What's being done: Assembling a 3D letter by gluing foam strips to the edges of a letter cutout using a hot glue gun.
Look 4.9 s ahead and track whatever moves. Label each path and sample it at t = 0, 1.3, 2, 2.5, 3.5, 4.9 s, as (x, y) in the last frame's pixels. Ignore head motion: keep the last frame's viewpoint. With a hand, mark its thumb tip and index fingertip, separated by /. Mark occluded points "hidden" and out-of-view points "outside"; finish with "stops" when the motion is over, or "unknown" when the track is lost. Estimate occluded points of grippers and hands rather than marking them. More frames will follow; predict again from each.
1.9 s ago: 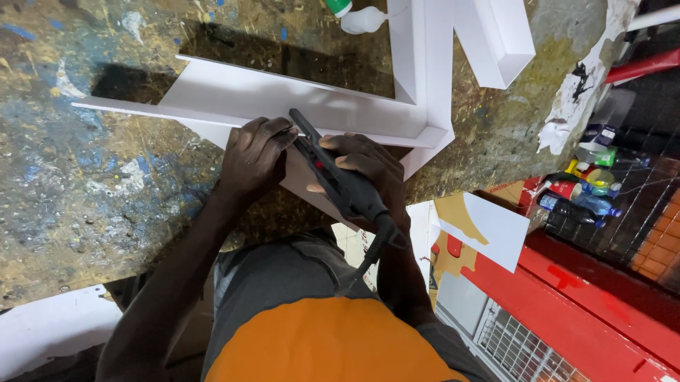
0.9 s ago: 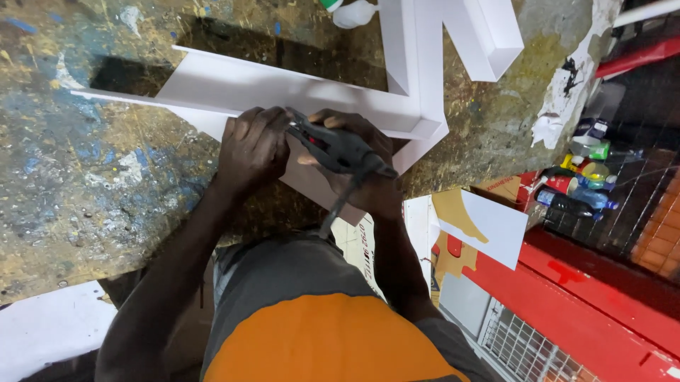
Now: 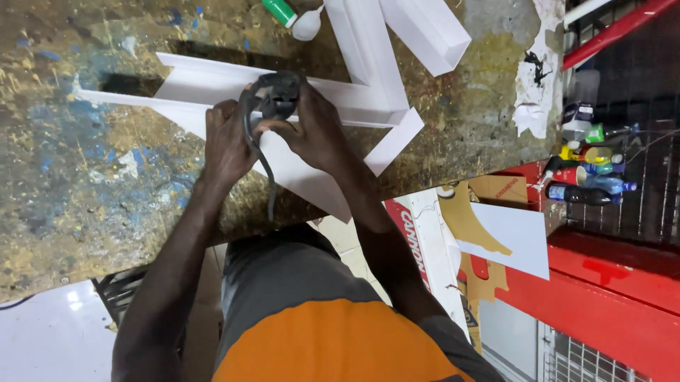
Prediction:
black corded flat iron: (278, 95) (281, 85) (276, 81) stops
long white foam strip: (215, 108) (219, 111) (215, 109) (214, 112) (208, 126) (226, 127)
left hand: (270, 127)/(251, 85) (252, 120)/(252, 91) (236, 118)/(243, 114) (226, 123)/(236, 117) (231, 129)/(236, 125) (242, 134)/(249, 118)
right hand: (266, 124)/(281, 91) (262, 118)/(284, 73) (254, 115)/(291, 68) (250, 116)/(286, 70) (253, 115)/(287, 67) (251, 114)/(279, 67)

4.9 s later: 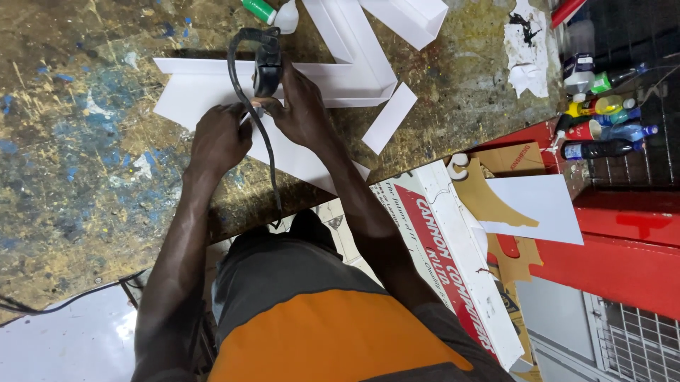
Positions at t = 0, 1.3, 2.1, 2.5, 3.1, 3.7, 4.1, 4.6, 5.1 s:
black corded flat iron: (268, 65) (265, 69) (267, 69) (267, 67) (267, 68) (313, 84) (353, 85) (348, 106) (360, 111)
long white foam strip: (232, 121) (231, 121) (230, 121) (233, 122) (237, 120) (244, 117) (252, 120) (267, 127) (274, 129)
large white foam letter: (326, 84) (326, 84) (326, 84) (326, 84) (326, 84) (326, 84) (324, 82) (334, 81) (341, 82)
left hand: (247, 125)/(251, 110) (235, 132)/(228, 141) (236, 128)/(233, 136) (241, 125)/(238, 133) (251, 115)/(245, 136) (251, 114)/(259, 112) (257, 109)/(256, 110) (264, 114)/(260, 105) (274, 115)/(269, 101)
right hand: (251, 100)/(270, 52) (251, 103)/(273, 54) (251, 103)/(270, 58) (252, 102)/(272, 53) (251, 103)/(269, 51) (280, 105)/(280, 96) (339, 101)/(347, 84) (347, 122)/(349, 96) (353, 125)/(352, 103)

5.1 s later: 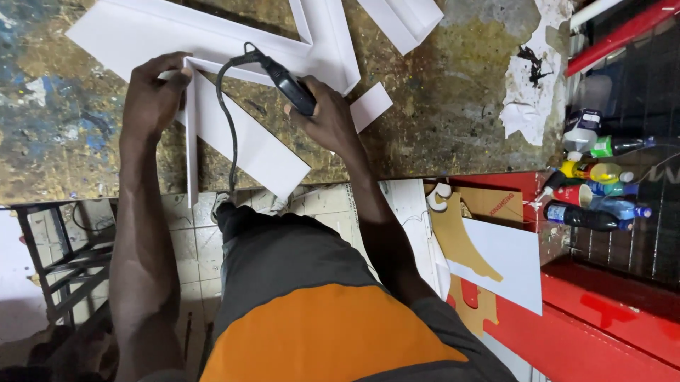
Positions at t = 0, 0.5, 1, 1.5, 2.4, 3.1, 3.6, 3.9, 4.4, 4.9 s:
black corded flat iron: (299, 95) (337, 82) (274, 89) (203, 55) (200, 44) (199, 42) (208, 41) (231, 52) stops
long white foam strip: (190, 87) (191, 86) (188, 85) (177, 82) (180, 82) (175, 78) (176, 79) stops
large white foam letter: (282, 56) (285, 59) (278, 54) (263, 50) (268, 51) (268, 53) (270, 54) (279, 53) (282, 54) (285, 53)
right hand: (285, 108)/(294, 85) (313, 98)/(325, 82) (266, 112)/(272, 79) (207, 71)/(204, 35) (201, 69)/(208, 29) (198, 61)/(207, 26) (195, 55)/(214, 20) (229, 69)/(238, 38) (231, 70)/(239, 38) (228, 68)/(238, 32)

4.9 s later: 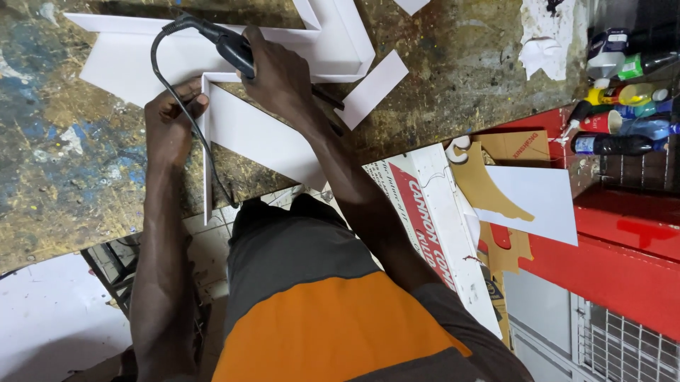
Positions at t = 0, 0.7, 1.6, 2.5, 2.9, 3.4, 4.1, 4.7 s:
black corded flat iron: (244, 59) (275, 113) (295, 129) (310, 132) stops
left hand: (207, 98)/(202, 82) (203, 96)/(199, 74) (202, 95)/(196, 78) (196, 89)/(202, 96) (197, 94)/(199, 74) (196, 88)/(200, 73) (196, 92)/(200, 72) (200, 96)/(200, 78)
right hand: (242, 75)/(245, 37) (277, 130)/(268, 86) (296, 140)/(290, 114) (323, 103)/(333, 89) (355, 83)/(352, 65) (359, 84)/(359, 74) (358, 84)/(354, 72) (358, 85)/(354, 70)

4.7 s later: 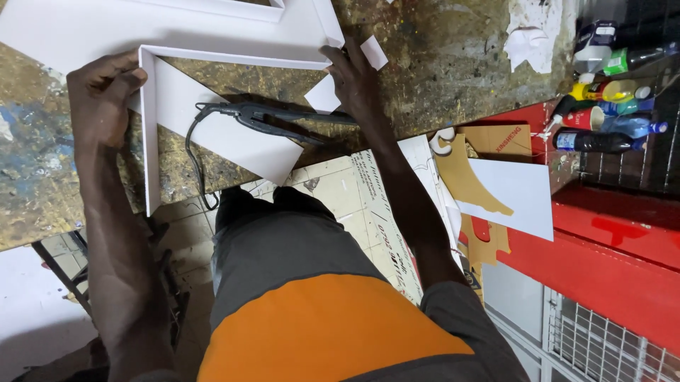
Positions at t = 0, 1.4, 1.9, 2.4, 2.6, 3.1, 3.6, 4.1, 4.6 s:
black corded flat iron: (271, 119) (271, 119) (271, 119) (271, 119) (269, 114) (355, 146) (274, 64) outside (97, 14)
long white foam strip: (148, 79) (150, 77) (151, 78) (146, 74) (145, 76) (148, 79) (141, 86) (129, 74) (134, 83)
large white foam letter: (261, 37) (261, 38) (262, 37) (250, 30) (249, 32) (255, 40) (235, 42) (195, 16) (202, 16)
left hand: (140, 73)/(140, 51) (142, 58)/(147, 46) (146, 58)/(149, 48) (140, 56)/(145, 50) (141, 54)/(145, 80) (143, 55)/(148, 84) (135, 63)/(147, 75) (122, 49)/(130, 44) (132, 58)/(134, 49)
right hand: (329, 68)/(323, 51) (331, 65)/(322, 49) (332, 66)/(322, 47) (303, 98)/(304, 76) (265, 143)/(258, 86) (330, 178)/(335, 129) (260, 75)/(267, 31) outside (92, 23)/(94, 3)

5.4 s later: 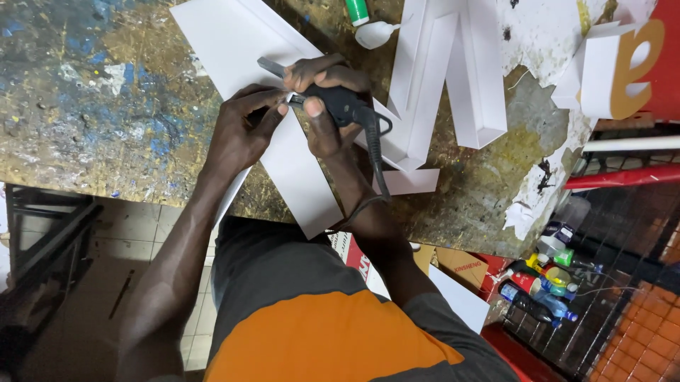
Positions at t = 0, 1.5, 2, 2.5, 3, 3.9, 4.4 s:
long white foam strip: (270, 121) (279, 114) hidden hidden hidden (253, 201) (250, 203)
large white foam letter: (359, 110) (367, 123) stops
left hand: (287, 106)/(291, 93) (296, 111)/(287, 102) (290, 103)/(285, 95) (298, 103)/(288, 98) (297, 105)/(287, 104) (299, 102)/(287, 100) (299, 102)/(282, 110)
right hand: (310, 101)/(320, 81) (297, 90)/(306, 69) (299, 92)/(311, 69) (304, 97)/(309, 77) (302, 98)/(307, 77) (298, 92)/(306, 71) (297, 90)/(306, 68)

